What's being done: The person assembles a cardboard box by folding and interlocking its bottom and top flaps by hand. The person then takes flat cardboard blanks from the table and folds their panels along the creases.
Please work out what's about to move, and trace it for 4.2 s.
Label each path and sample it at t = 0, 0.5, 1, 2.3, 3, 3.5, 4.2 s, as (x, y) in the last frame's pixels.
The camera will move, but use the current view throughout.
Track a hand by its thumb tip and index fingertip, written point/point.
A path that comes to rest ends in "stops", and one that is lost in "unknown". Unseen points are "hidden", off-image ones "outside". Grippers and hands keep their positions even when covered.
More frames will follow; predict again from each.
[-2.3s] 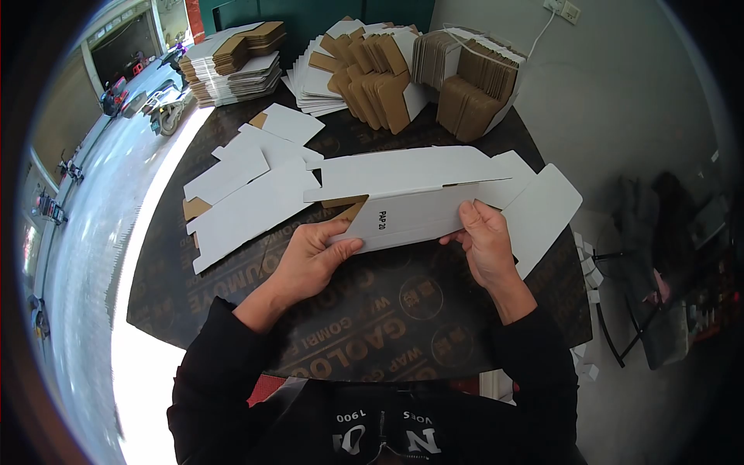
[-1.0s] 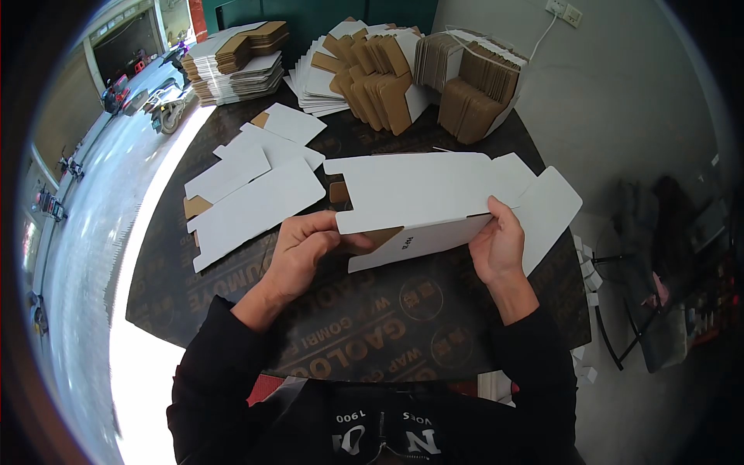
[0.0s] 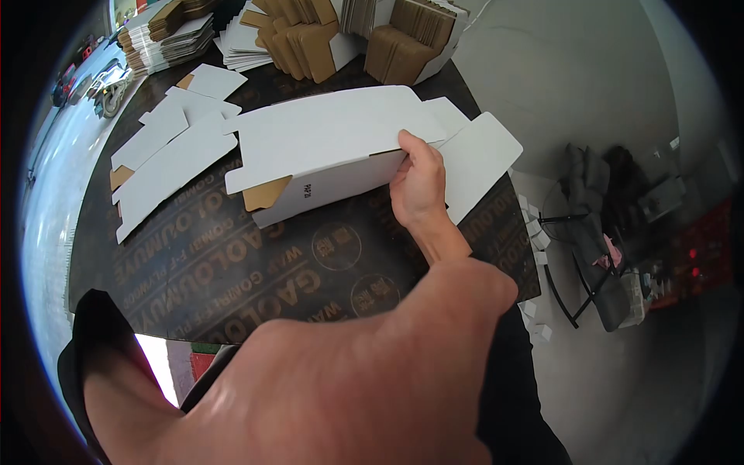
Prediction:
left hand: (392, 378)/(465, 310) (437, 426)/(493, 376) (434, 411)/(487, 368) (202, 151)/(207, 117) (245, 208)/(261, 185) (204, 157)/(244, 163) (259, 215)/(264, 185)
right hand: (407, 137)/(393, 149) (403, 135)/(386, 139) (399, 137)/(381, 141) (403, 138)/(383, 126) (377, 152)/(353, 147) (355, 162)/(353, 179) (340, 177)/(329, 182)

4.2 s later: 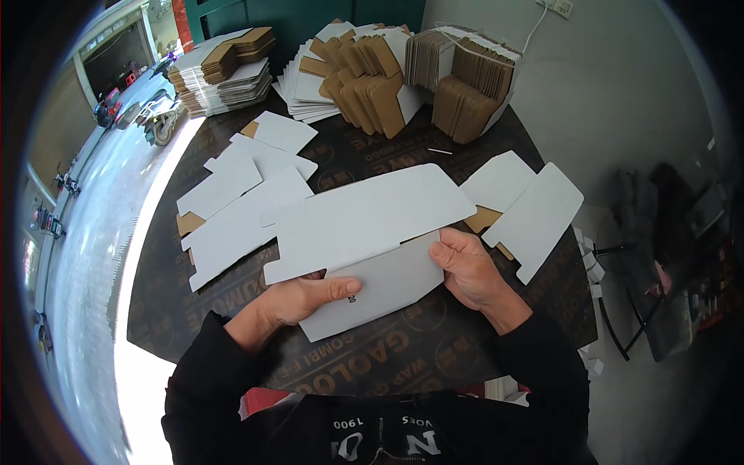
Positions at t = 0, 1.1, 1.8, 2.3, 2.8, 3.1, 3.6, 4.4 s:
left hand: (358, 287)/(355, 252) (372, 293)/(374, 266) (373, 296)/(374, 270) (376, 294)/(367, 254) (368, 290)/(363, 260) (367, 293)/(366, 295) (363, 281)/(357, 295) (333, 250)/(341, 255)
right hand: (430, 248)/(419, 252) (404, 278)/(406, 250) (398, 294)/(410, 299) (399, 299)/(399, 304) (405, 281)/(402, 289) (415, 264)/(408, 273) (414, 270)/(404, 266) (451, 242)/(439, 213)

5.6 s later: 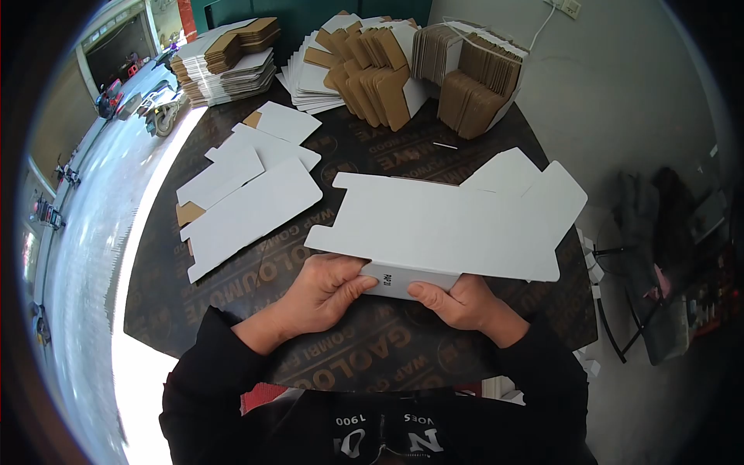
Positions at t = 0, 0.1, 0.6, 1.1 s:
left hand: (371, 283)/(368, 287) (371, 283)/(368, 290) (372, 288)/(366, 292) (371, 303)/(389, 284)
right hand: (415, 288)/(408, 252) (412, 291)/(404, 258) (422, 285)/(411, 260) (471, 238)/(440, 220)

